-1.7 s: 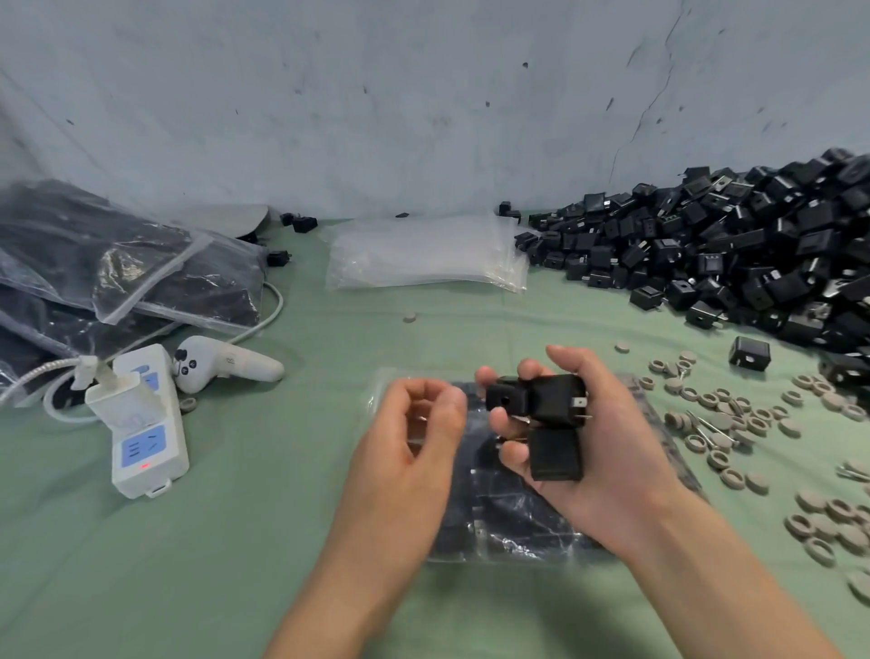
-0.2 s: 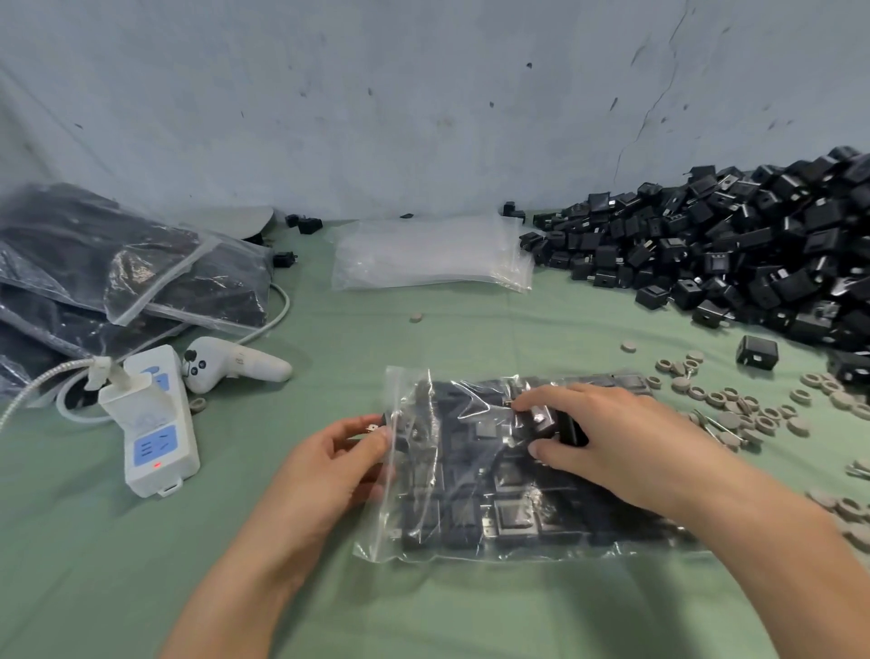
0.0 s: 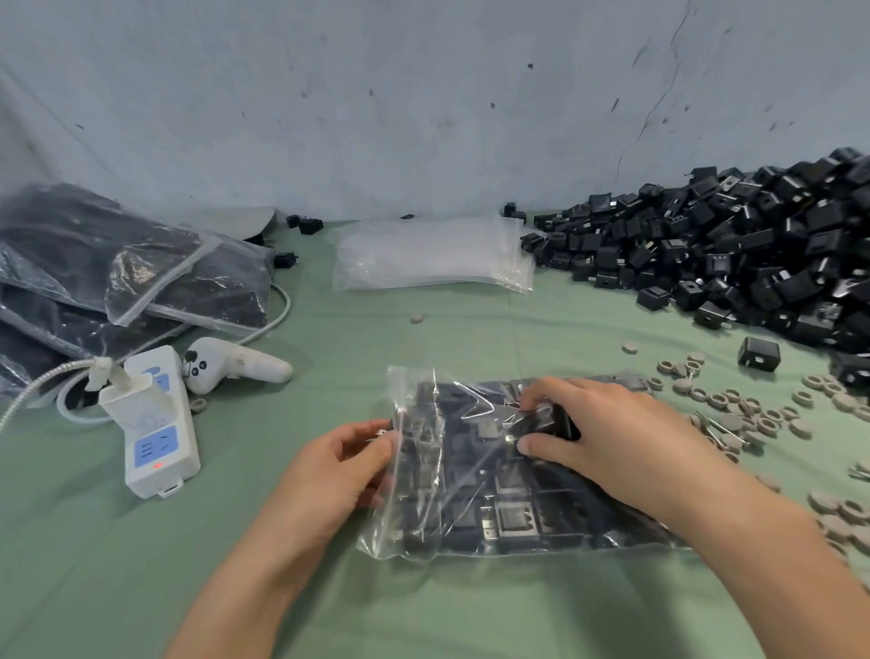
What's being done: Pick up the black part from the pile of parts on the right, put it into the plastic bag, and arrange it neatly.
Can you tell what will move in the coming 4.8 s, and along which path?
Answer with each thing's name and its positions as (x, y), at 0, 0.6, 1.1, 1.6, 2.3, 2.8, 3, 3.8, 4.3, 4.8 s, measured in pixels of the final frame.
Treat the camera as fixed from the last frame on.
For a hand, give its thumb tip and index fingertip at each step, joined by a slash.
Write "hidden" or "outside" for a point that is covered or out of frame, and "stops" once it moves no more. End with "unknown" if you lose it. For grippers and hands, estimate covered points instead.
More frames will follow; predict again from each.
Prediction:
black plug charger: (555, 421) (567, 423) (576, 416) (543, 429) (624, 372) (605, 359) (580, 349) (433, 441) (341, 418) (362, 432)
black plug charger: hidden hidden hidden hidden hidden (621, 432) (613, 420) (638, 396) (650, 383) (659, 355)
left hand: (399, 433)/(401, 424) (412, 428)/(420, 435) (393, 399)/(405, 411) (426, 409)/(416, 417) (421, 397)/(413, 415) (406, 388)/(410, 403) (366, 378)/(378, 392) (464, 436)/(463, 411) (353, 428)/(352, 389) (360, 446)/(384, 419)
right hand: (512, 437)/(518, 398) (530, 434)/(518, 397) (529, 425)/(525, 402) (500, 436)/(505, 400) (585, 362)/(579, 358) (584, 362)/(573, 334) (569, 334)/(562, 311) (422, 486)/(401, 419) (651, 334)/(641, 327) (680, 322)/(659, 312)

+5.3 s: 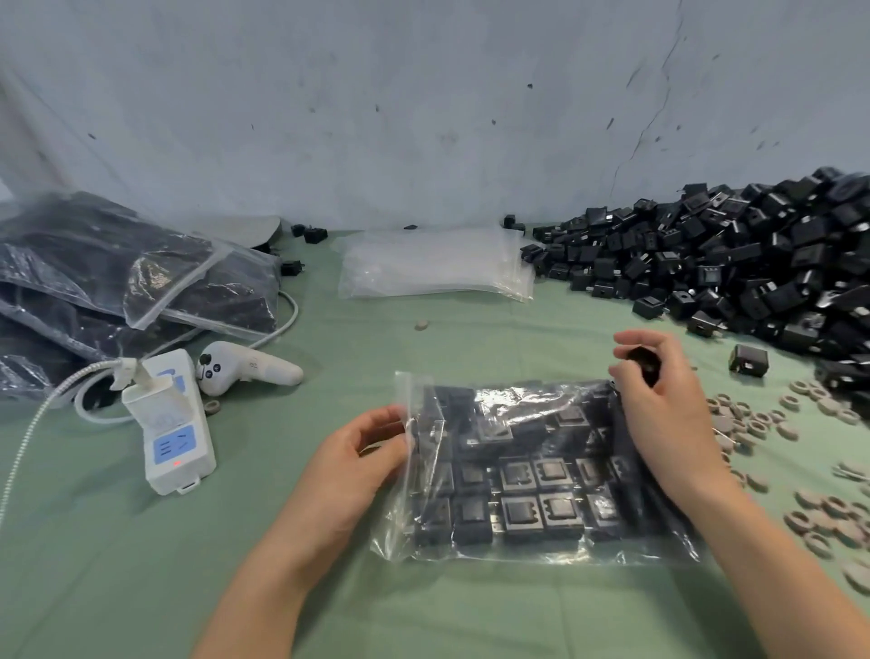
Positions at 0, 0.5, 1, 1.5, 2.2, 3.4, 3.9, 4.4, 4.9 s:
clear zip bag of black chargers: (530, 472) (525, 467) (535, 468) (539, 468) (530, 472) (511, 472) (515, 467) stops
black plug charger: (643, 364) (641, 369) (669, 360) (676, 361) (610, 366) (551, 394) (546, 394) hidden hidden
left hand: (425, 437)/(426, 409) (408, 412)/(421, 424) (404, 423)/(407, 431) (404, 417)/(406, 430) (409, 417)/(410, 432) (418, 418)/(420, 432) (443, 434)/(427, 431) (425, 428)/(415, 427) (426, 423)/(415, 425)
right hand: (621, 359)/(615, 336) (621, 362)/(612, 339) (667, 334)/(661, 318) (651, 354)/(631, 339) (597, 393)/(572, 404) (505, 450)/(497, 404) (501, 442)/(501, 401) (492, 439)/(484, 405) (483, 434)/(472, 409)

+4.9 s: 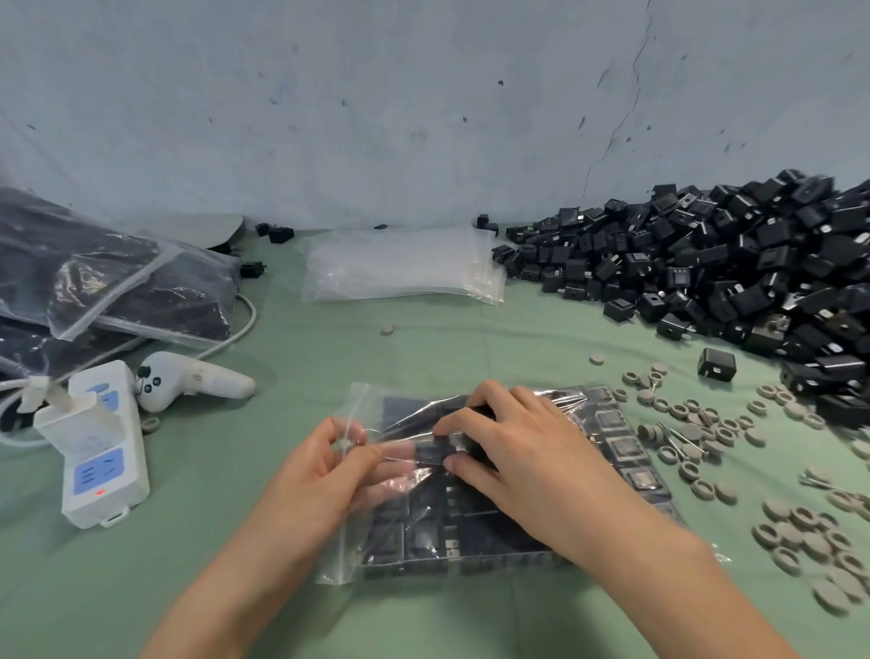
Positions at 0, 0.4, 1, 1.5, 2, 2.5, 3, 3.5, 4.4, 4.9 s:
clear zip bag of black chargers: (476, 496) (468, 502) (496, 483) (506, 482) (508, 480) (506, 482) stops
black plug charger: hidden hidden (547, 365) hidden hidden hidden (532, 367) (396, 451) (339, 444) hidden
left hand: (380, 441)/(366, 444) (402, 436)/(392, 448) (391, 444)/(380, 444) (394, 444)/(383, 442) (396, 458)/(393, 451) (405, 461)/(408, 446) (272, 393)/(282, 385) (374, 433)/(419, 433) (349, 472)/(345, 431) (330, 427)/(354, 433)
right hand: (441, 452)/(430, 424) (442, 454)/(422, 425) (513, 395)/(494, 348) (570, 452)/(561, 414) (557, 448)/(570, 412) (574, 403)/(536, 415) (487, 399)/(494, 327) (394, 472)/(336, 388) (513, 399)/(495, 358) (519, 389)/(501, 350)

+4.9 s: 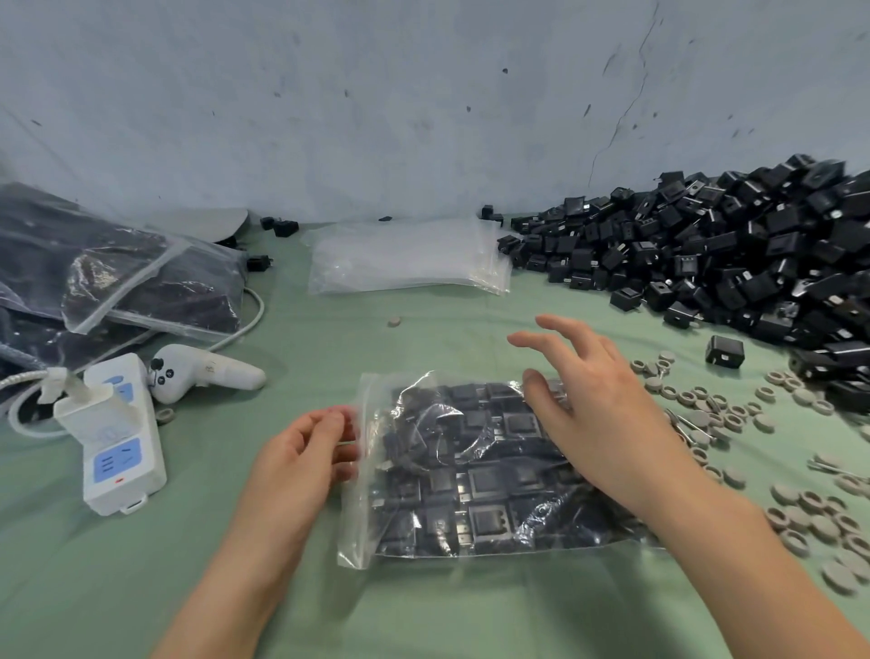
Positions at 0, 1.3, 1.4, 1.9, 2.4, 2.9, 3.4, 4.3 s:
clear zip bag of black chargers: (510, 469) (485, 481) stops
black plug charger: hidden hidden hidden hidden hidden hidden (668, 295) (573, 423)
black plug charger: hidden hidden hidden hidden hidden (673, 302) (701, 285) (593, 366)
left hand: (342, 416)/(366, 422) (360, 402)/(372, 404) (321, 393)/(316, 375) (757, 371)/(709, 289) (699, 313)/(672, 288) (682, 318)/(659, 290) (725, 246)/(705, 263) (639, 401)/(613, 359)
right hand: (528, 377)/(510, 338) (471, 418)/(463, 378) (521, 384)/(508, 348) (755, 368)/(762, 324) (756, 346)/(760, 315) (752, 343)/(754, 315) (799, 309)/(806, 281) (595, 415)/(539, 390)

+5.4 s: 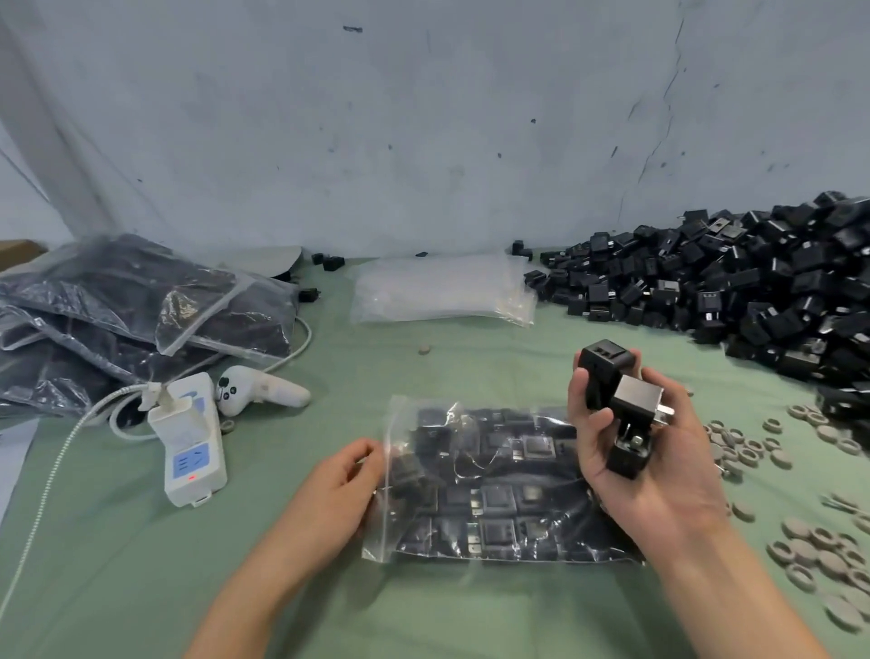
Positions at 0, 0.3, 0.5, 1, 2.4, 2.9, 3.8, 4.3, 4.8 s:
clear zip bag of black chargers: (517, 482) (519, 489) (523, 485) (523, 484) (495, 489) (505, 490) (503, 487) (508, 490) (490, 495)
black plug charger: (629, 452) (633, 445) (621, 454) (605, 459) (560, 471) (576, 459) (574, 461) (570, 461) (533, 464)
black plug charger: (639, 401) (644, 394) (631, 400) (607, 406) (536, 428) (553, 415) (549, 416) (546, 418) (503, 418)
black plug charger: (606, 361) (612, 354) (598, 361) (572, 368) (352, 425) hidden hidden hidden hidden
black plug charger: (600, 391) (606, 384) (591, 392) (569, 398) (509, 412) (530, 402) (527, 401) stops
left hand: (384, 450)/(406, 470) (380, 444)/(390, 463) (385, 462)/(374, 466) (413, 464)/(396, 465) (365, 424)/(351, 385) (398, 504)/(420, 459) (421, 477)/(411, 453) (407, 462)/(418, 463) (469, 429)/(457, 382)
right hand: (636, 363)/(619, 348) (641, 360)/(611, 338) (625, 367)/(604, 349) (609, 364)/(570, 357) (518, 389)/(493, 384) (548, 384)/(524, 367) (539, 380)/(518, 370) (539, 382)/(516, 370) (498, 369)/(476, 377)

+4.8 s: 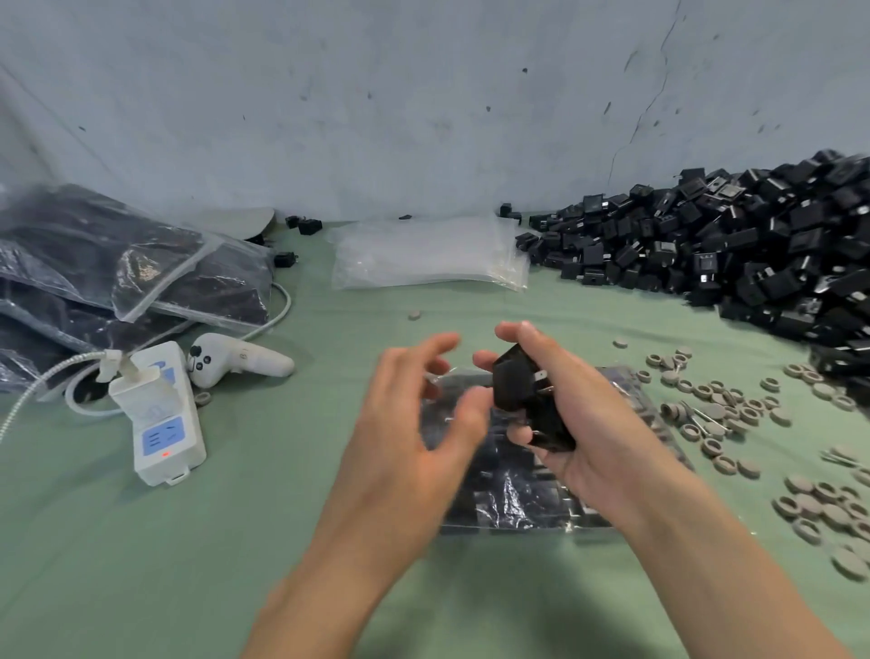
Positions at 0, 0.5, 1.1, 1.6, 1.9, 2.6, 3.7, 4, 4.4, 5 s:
clear zip bag of black chargers: (514, 469) (514, 469) (521, 456) (515, 460) (514, 460) (570, 430) (514, 454) stops
black plug charger: (551, 428) (547, 424) (584, 412) hidden hidden hidden (596, 407) (604, 405) (605, 402) (595, 385)
black plug charger: (517, 379) (322, 393) hidden hidden hidden hidden hidden hidden hidden hidden
black plug charger: (538, 366) (537, 370) (580, 367) (529, 426) (540, 409) (431, 408) (439, 471) (440, 485) (455, 485) (466, 482)
left hand: (484, 392)/(468, 340) (303, 375)/(328, 363) (383, 439)/(413, 439) (408, 433)/(421, 425) (427, 439)/(434, 433) (414, 416)/(429, 389) (398, 440)/(393, 450) (383, 426)/(385, 442) (379, 426)/(389, 445) (383, 430)/(388, 451)
right hand: (512, 326)/(485, 337) (523, 328)/(509, 342) (578, 327)/(557, 336) (502, 413)/(483, 414) (510, 395)/(488, 401) (432, 432)/(409, 365) (588, 324)/(557, 317) (600, 321)/(571, 314) (595, 326)/(570, 316) (592, 347)/(573, 310)

